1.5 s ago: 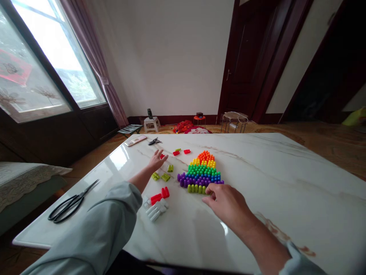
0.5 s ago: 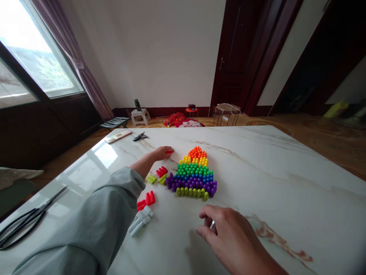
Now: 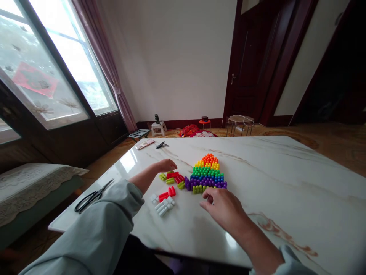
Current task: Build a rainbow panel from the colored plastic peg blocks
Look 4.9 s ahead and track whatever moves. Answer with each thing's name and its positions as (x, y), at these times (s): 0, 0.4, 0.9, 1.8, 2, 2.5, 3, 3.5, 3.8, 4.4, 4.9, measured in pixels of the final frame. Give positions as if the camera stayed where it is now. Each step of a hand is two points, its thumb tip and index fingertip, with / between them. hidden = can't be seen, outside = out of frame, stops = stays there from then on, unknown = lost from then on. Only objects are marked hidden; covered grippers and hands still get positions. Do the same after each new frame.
lime green peg block: (163, 177) (167, 175) (172, 175) (171, 174) (171, 174) (171, 174) (171, 174) (180, 175) (186, 176) (201, 178) (227, 192)
red peg block: (172, 191) (172, 191) (172, 191) (176, 185) stops
red peg block: (164, 196) (164, 196) (164, 196) (168, 187) stops
white peg block: (169, 202) (169, 202) (169, 202) (174, 197) stops
left hand: (172, 170)/(176, 169) (164, 183)/(166, 176) (172, 179)/(169, 175) (170, 191)/(171, 185) (164, 182)/(168, 182) (174, 204)/(181, 192) (180, 197)/(180, 192) (173, 175)/(177, 172) (173, 175)/(176, 174) (204, 179)/(201, 174) (194, 201)/(189, 203)
right hand: (203, 202)/(203, 199) (197, 198)/(197, 197) (199, 196)/(200, 196) (201, 195)/(203, 194) (204, 191)/(205, 191) (215, 182)/(215, 184) (213, 184)/(213, 185) (210, 186)/(210, 187) (210, 185)/(209, 186) (202, 180)/(202, 176) (231, 193)/(231, 191)

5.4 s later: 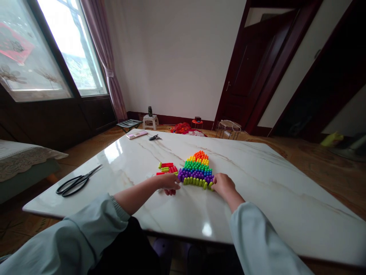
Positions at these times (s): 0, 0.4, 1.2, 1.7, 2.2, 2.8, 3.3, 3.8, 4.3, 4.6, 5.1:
lime green peg block: (165, 170) (165, 170) (166, 169) (165, 170) (166, 170) (178, 179) stops
left hand: (180, 190)/(180, 188) (181, 190)/(182, 184) (163, 172)/(168, 166) (164, 174)/(164, 169) (163, 174)/(163, 170) (173, 178)/(177, 177) (175, 179)/(177, 180) (176, 179)/(179, 180) (166, 168)/(169, 168) (174, 176)/(174, 173) (173, 178)/(174, 175)
right hand: (214, 188)/(213, 185) (214, 187)/(212, 184) (209, 182)/(209, 180) (205, 180)/(206, 181) (205, 181)/(206, 181) (204, 181)/(205, 182) stops

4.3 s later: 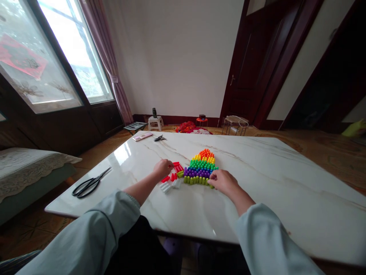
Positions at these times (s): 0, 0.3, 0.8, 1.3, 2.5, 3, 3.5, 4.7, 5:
lime green peg block: (181, 174) (181, 174) (182, 173) hidden (196, 182) (201, 184) stops
left hand: (172, 167)/(175, 167) (180, 175)/(180, 172) (179, 177)/(181, 174) unknown
right hand: (210, 181)/(210, 181) (209, 181)/(210, 181) (209, 181)/(209, 180) (206, 175)/(206, 173) (201, 182)/(198, 182) (199, 179)/(199, 178) (202, 174)/(202, 175) (211, 179)/(209, 179) (208, 184)/(205, 182)

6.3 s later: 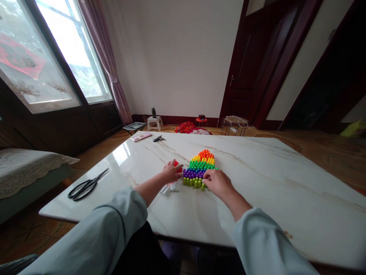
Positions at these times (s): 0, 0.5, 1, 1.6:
left hand: (182, 175)/(183, 165) (176, 177)/(177, 170) (174, 179)/(177, 170) (172, 175)/(176, 169)

